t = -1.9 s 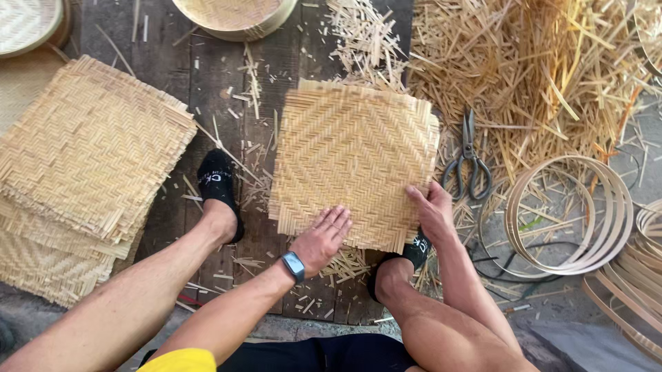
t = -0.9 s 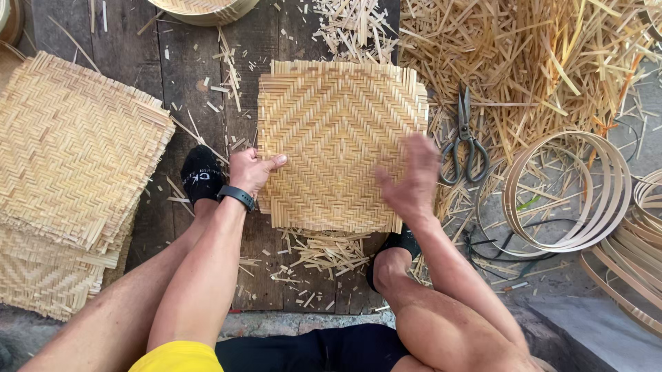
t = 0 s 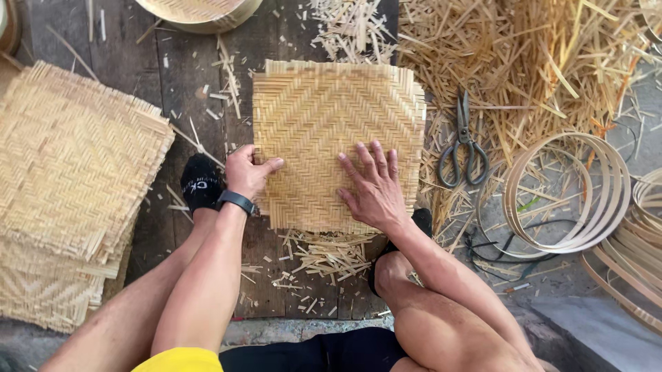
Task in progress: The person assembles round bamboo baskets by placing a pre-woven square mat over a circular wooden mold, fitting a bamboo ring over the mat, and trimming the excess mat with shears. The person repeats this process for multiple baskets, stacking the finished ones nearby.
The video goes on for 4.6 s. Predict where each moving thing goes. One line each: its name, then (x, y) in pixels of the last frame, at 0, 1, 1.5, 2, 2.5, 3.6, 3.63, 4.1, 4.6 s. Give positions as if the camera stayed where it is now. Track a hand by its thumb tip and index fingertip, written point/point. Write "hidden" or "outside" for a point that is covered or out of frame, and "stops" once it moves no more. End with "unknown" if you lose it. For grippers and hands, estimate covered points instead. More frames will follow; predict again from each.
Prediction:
woven bamboo mat (square, later round): (338, 147) (339, 161) stops
thin bamboo ring: (563, 193) (574, 209) (552, 214) (558, 218) (579, 210) (486, 185) (475, 217) (409, 175) (357, 155)
left hand: (281, 160)/(272, 151) (264, 164)/(224, 143) outside/(373, 332) outside outside (315, 107)/(345, 111) (307, 103)/(341, 110) (276, 122)/(298, 137) (253, 126)/(265, 118)
right hand: (339, 191)/(342, 154) (526, 247)/(536, 243) (510, 252)/(512, 248) (505, 246)/(508, 243) (536, 230)/(538, 227) (562, 285)/(545, 276) (562, 283)/(540, 271) (550, 123)/(509, 143) (451, 143)/(455, 135)

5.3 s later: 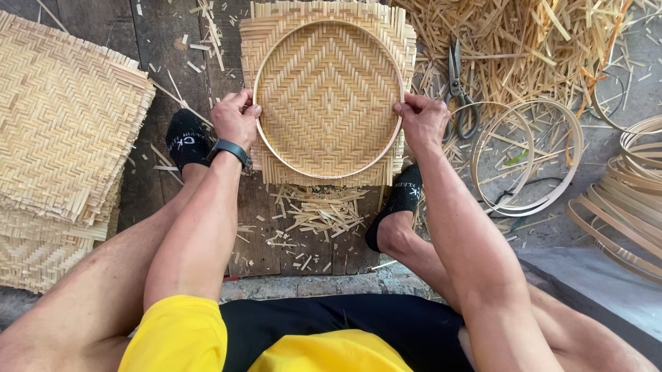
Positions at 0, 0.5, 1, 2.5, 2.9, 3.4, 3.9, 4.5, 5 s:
woven bamboo mat (square, later round): (328, 95) (328, 95) (328, 95) (335, 100) (335, 103) (331, 98) (331, 98) (337, 90) (338, 120)
thin bamboo ring: (329, 99) (329, 100) (330, 101) (335, 99) (335, 103) (331, 100) (331, 100) (336, 97) (341, 123)
round wooden mold: hidden hidden hidden hidden hidden hidden hidden (336, 88) (341, 124)
left hand: (258, 109)/(255, 92) (262, 104)/(257, 97) (262, 107)/(256, 101) (335, 24)/(332, 35) (316, 14)/(302, 41) (266, 25)/(270, 40) (236, 78)/(243, 99) (214, 75)/(240, 69) (311, 115)/(283, 90)
right hand: (399, 106)/(405, 94) (397, 104)/(404, 93) (398, 104)/(404, 97) (386, 43)/(391, 59) (394, 54)/(390, 82) (412, 51)/(417, 59) (459, 112)/(467, 127) (460, 85)/(428, 87) (373, 127)/(403, 98)

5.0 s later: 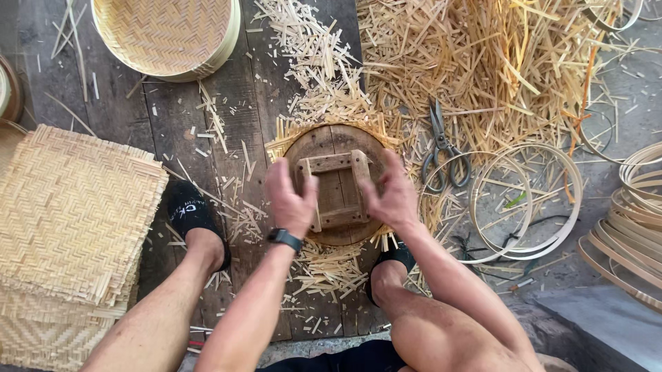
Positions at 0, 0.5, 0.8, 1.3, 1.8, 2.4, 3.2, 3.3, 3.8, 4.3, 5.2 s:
woven bamboo mat (square, later round): (333, 182) (333, 189) (331, 193) (331, 196) (331, 187) (335, 193) (330, 193) (326, 192) (325, 198) (324, 199) (316, 200)
thin bamboo ring: (336, 184) (335, 191) (334, 195) (333, 197) (331, 189) (336, 195) (329, 194) (325, 193) (325, 199) (323, 200) (317, 200)
round wooden mold: (336, 185) (335, 191) (333, 195) (332, 197) (331, 189) (335, 195) (329, 195) (325, 194) (324, 199) (323, 200) (317, 200)
metal shears: (442, 148) (442, 148) (442, 148) (437, 154) (431, 196) (401, 168) (399, 167) (388, 161) (393, 167) (404, 168) (391, 169)
left hand: (308, 179)/(281, 160) (315, 203)/(299, 167) (313, 204)/(297, 172) (374, 190)/(328, 159) (357, 221)/(364, 178) (347, 234)/(371, 198) (358, 224)/(343, 183) (351, 225)/(343, 182) (329, 236)/(348, 198) (317, 240)/(344, 217) (338, 239)/(353, 194)
right hand: (367, 185)/(392, 155) (351, 194)/(367, 153) (402, 197)/(404, 203) (429, 192)/(451, 177) (429, 209)/(445, 213) (409, 176)/(431, 165) (406, 181)/(423, 163) (416, 171)/(416, 157) (408, 171)/(418, 167) (419, 174)/(426, 177) (407, 176)/(417, 177)

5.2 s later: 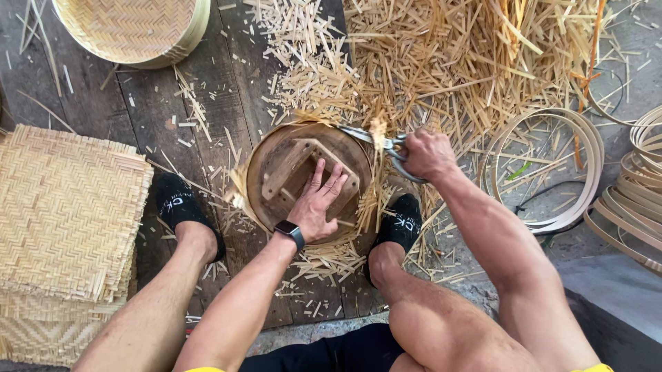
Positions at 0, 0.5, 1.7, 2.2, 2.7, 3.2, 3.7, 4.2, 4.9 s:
metal shears: (386, 145) (378, 147) (380, 139) (377, 141) (369, 137) (367, 137) (446, 127) stops
left hand: (334, 222)/(346, 173) (321, 230)/(352, 188) (335, 234)/(337, 186) (355, 185)/(310, 152) (349, 210)/(327, 158) (336, 224)/(337, 169) (308, 128)/(303, 113) (332, 134)/(326, 128) (254, 164)/(249, 168)
right hand: (403, 151)/(414, 152) (389, 160)/(398, 128) (388, 155)/(411, 138) (377, 148)/(397, 120) (387, 151)/(406, 131) (378, 147)/(393, 125) (428, 160)/(457, 139) (367, 179)/(371, 182) (368, 190)/(376, 185)

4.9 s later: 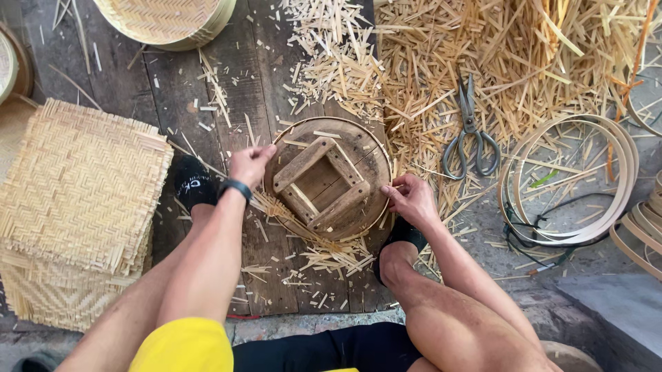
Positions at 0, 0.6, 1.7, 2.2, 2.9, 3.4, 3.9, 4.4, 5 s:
woven bamboo mat (square, later round): (328, 179) (334, 148) (371, 138) (234, 79) (313, 139) (240, 15) outside outside outside
thin bamboo ring: (328, 179) (334, 148) (374, 143) (234, 79) (313, 139) (240, 15) outside outside outside
round wooden mold: (328, 179) (334, 148) (382, 151) (371, 164) (346, 147) (328, 135) stops
left hand: (271, 153)/(266, 157) (299, 194)/(294, 197) (333, 185)/(320, 146) (133, 87)/(167, 89) (359, 157)/(343, 127) (257, 110)/(269, 102) (199, 29)/(209, 18) (184, 161)/(121, 112) (149, 200)/(108, 187)
right hand: (384, 188)/(393, 183) (390, 172)/(393, 169) (415, 137)/(388, 120) (410, 164)/(387, 156) (391, 204)/(387, 202) (395, 200)/(391, 199) (399, 209)/(395, 207) (395, 199)/(394, 196) (394, 191)/(393, 187)

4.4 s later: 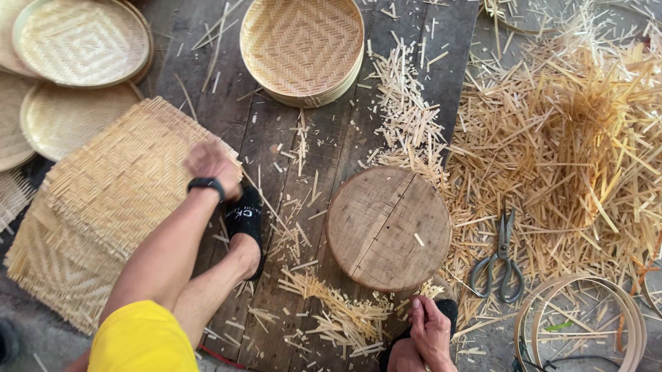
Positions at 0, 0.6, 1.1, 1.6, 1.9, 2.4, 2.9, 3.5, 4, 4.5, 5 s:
square woven bamboo mat: (140, 178) (144, 173) (135, 156) (384, 189) (383, 226) (376, 212) (387, 225) (387, 225) (359, 228) (395, 256) (395, 256)
thin bamboo ring: hidden hidden hidden (583, 346) (583, 346) (583, 346) (583, 346) (583, 346) (584, 357) outside outside
left hand: (238, 195)/(210, 138) (190, 217)/(162, 193) (137, 180)/(139, 187) (352, 290)/(350, 284) (331, 249)/(322, 229) (318, 224)/(311, 221) (326, 225)/(318, 227) (331, 223)/(318, 217) (314, 228)/(304, 211) (429, 273)/(433, 239) (412, 231)/(415, 254)
right hand: (415, 302)/(413, 298) (415, 293)/(414, 289) (416, 292)/(414, 288) (479, 284)/(455, 272) (444, 267)/(442, 263) (406, 266)/(432, 232) (381, 271)/(391, 237) (380, 269)/(391, 234) (523, 346)/(551, 345) outside (647, 321)/(593, 310)

